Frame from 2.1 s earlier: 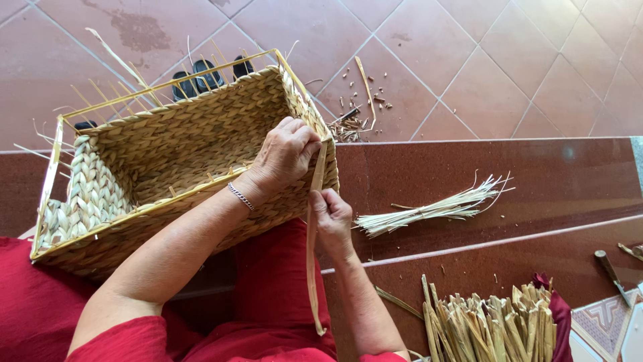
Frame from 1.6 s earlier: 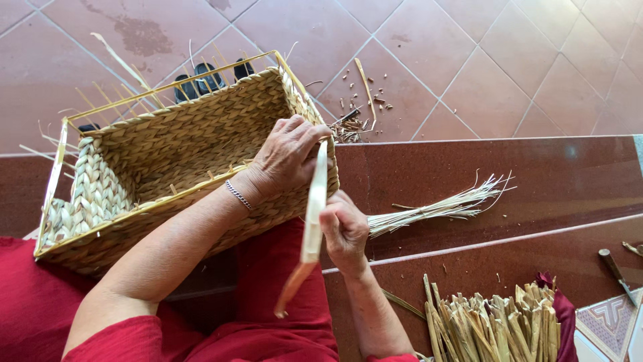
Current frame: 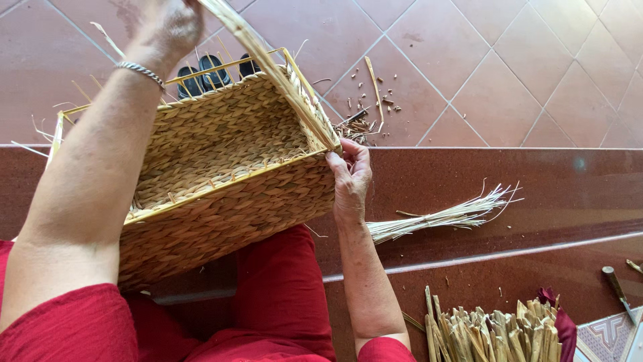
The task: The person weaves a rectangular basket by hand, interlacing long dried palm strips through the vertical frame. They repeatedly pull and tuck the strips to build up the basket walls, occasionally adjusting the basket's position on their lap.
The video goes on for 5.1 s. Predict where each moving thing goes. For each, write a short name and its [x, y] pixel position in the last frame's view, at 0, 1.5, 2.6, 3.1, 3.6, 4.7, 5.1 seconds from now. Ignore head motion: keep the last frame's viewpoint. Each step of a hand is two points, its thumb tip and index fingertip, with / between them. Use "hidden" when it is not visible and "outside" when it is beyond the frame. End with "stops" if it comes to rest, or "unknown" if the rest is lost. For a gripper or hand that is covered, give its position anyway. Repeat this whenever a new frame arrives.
rectangular woven basket: [201, 169] [188, 170] [188, 168] [189, 168] [190, 169] [192, 163] [198, 163]
long flat dried palm strip: [259, 55] [321, 67] [317, 195] [306, 229] [293, 233] [318, 161] [321, 153]
left hand: outside/[202, 1] [335, 144]/[334, 140] [322, 148]/[310, 148] [321, 150]/[313, 144] [324, 150]/[315, 148] [230, 209]/[224, 204] [233, 186]/[219, 173]
right hand: [332, 156]/[340, 144] [328, 159]/[336, 154] [303, 292]/[307, 292] [313, 238]/[314, 229] [301, 204]/[305, 213] [339, 129]/[333, 115] [322, 155]/[320, 162]

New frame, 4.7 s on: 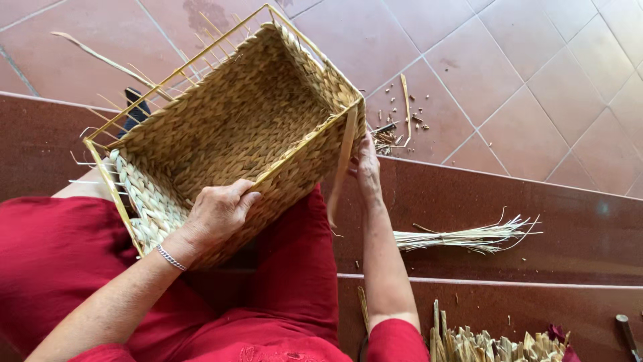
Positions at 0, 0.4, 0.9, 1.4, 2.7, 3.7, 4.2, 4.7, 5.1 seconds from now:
long flat dried palm strip: [344, 164] [349, 156] [320, 176] [272, 48] [305, 43] [316, 40] [353, 71] [344, 138] [337, 177]
left hand: [257, 194]/[252, 188] [264, 173]/[253, 159] [351, 129]/[365, 100] [288, 41]/[292, 47] [351, 103]/[351, 94] [356, 105]/[355, 104] [357, 111]/[353, 102] [354, 114]/[349, 103] [346, 118]/[352, 105]
right hand: [369, 136]/[364, 123] [349, 158]/[346, 165] [346, 162]/[343, 173] [359, 109]/[361, 96] [352, 118]/[364, 98] [349, 129]/[357, 121] [349, 151]/[351, 151] [347, 217]/[346, 215] [335, 262]/[334, 257]

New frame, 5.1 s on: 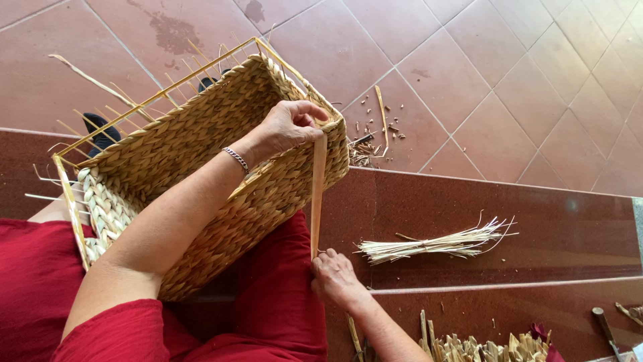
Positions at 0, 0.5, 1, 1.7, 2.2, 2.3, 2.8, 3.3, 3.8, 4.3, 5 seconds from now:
long flat dried palm strip: [318, 191] [317, 195] [309, 201] [297, 202] [308, 200] [309, 197] [252, 76] [250, 88] [254, 79] [269, 86] [282, 91]
left hand: [323, 133]/[329, 120] [333, 131]/[321, 131] [325, 134]/[322, 127] [325, 143]/[324, 133] [312, 161]/[326, 133] [319, 153]/[324, 134] [274, 78]/[274, 84] [254, 93]/[246, 51] [244, 71]/[266, 89] [309, 128]/[313, 118] [312, 143]/[311, 104]
right hand: [321, 277]/[320, 271] [326, 187]/[326, 173] [309, 187]/[311, 199] [327, 178]/[316, 195] [330, 128]/[330, 121] [329, 131]/[330, 125] [323, 129]/[327, 128] [317, 146]/[335, 114] stops

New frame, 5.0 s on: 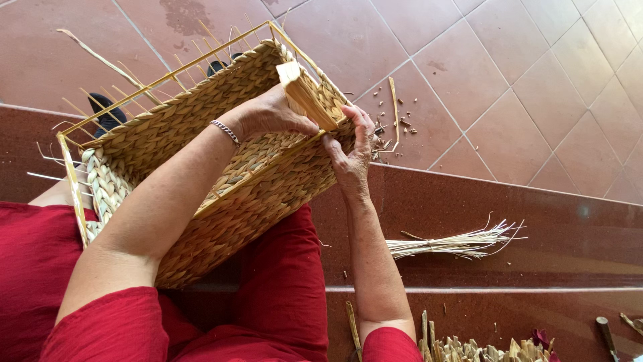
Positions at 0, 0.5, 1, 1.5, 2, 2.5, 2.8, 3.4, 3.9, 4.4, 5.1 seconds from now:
long flat dried palm strip: [292, 78] [308, 92] [277, 80] [295, 76] [290, 73] [303, 69] [324, 109] [322, 166] [319, 186] [315, 192] [314, 207]
left hand: [321, 135]/[323, 94] [344, 113]/[334, 114] [319, 123]/[327, 108] [331, 131]/[331, 119] [326, 127]/[328, 112] [335, 113]/[330, 119] [328, 120]/[324, 117] [321, 127]/[332, 116] [315, 133]/[320, 123] [322, 127]/[318, 130] [319, 143]/[321, 136]
right hand: [326, 138]/[344, 110] [326, 139]/[344, 110] [326, 139]/[345, 111] [327, 139]/[344, 112] [327, 138]/[354, 109] [327, 141]/[332, 146] [339, 181]/[341, 188] [325, 234]/[325, 236] [315, 264]/[319, 259] [315, 185]/[316, 177] [309, 184]/[310, 198]

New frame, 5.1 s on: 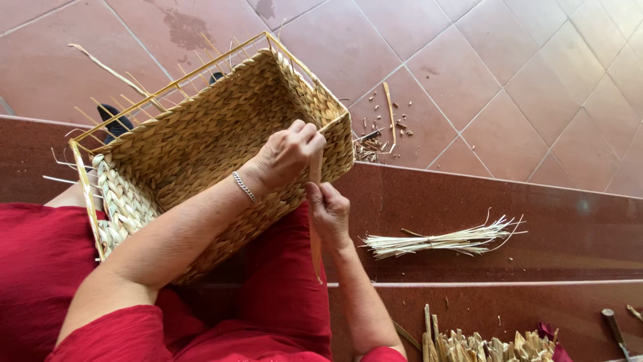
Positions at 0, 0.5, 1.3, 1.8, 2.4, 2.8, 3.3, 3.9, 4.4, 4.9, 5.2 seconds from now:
long flat dried palm strip: [314, 206] [276, 127] [266, 90] [261, 82] [292, 95] [313, 97] [305, 99] [308, 94] [305, 185] [304, 194] [298, 211]
left hand: [317, 144]/[319, 138] [312, 121]/[312, 125] [263, 73]/[231, 29] [241, 63]/[258, 62] [313, 130]/[316, 114] [321, 139]/[325, 125] [313, 133]/[317, 122] [316, 139]/[319, 127] [308, 142]/[315, 126] [319, 141]/[319, 122] [311, 147]/[316, 121]
right hand: [309, 185]/[311, 198] [333, 131]/[343, 112] [317, 143]/[340, 108] [323, 146]/[339, 110] [318, 145]/[340, 110] [317, 146]/[339, 109] [314, 145]/[344, 109] [317, 161]/[319, 168] [301, 252]/[305, 249] [307, 186]/[308, 182] [298, 182]/[301, 192]

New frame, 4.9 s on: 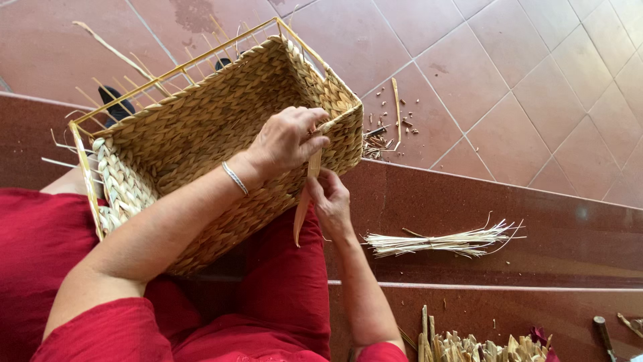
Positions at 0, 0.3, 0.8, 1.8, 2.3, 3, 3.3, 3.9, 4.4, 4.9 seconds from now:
long flat dried palm strip: [306, 189] [300, 205] [306, 199] [313, 92] [332, 58] [281, 91] [271, 87] [290, 77] [308, 82] [310, 95]
left hand: [325, 136]/[326, 116] [317, 141]/[323, 116] [320, 137]/[323, 124] [323, 108]/[313, 123] [325, 108]/[324, 114] [280, 86]/[279, 70] [265, 79]/[262, 79] [308, 123]/[306, 112] [317, 134]/[315, 122] [323, 127]/[319, 129]
right hand: [310, 181]/[311, 176] [301, 176]/[304, 187] [303, 181]/[306, 190] [327, 126]/[328, 122] [321, 131]/[323, 127] [318, 146]/[321, 134] [323, 151]/[315, 140] [325, 150]/[316, 140] [325, 156]/[316, 141] [309, 147]/[317, 150]

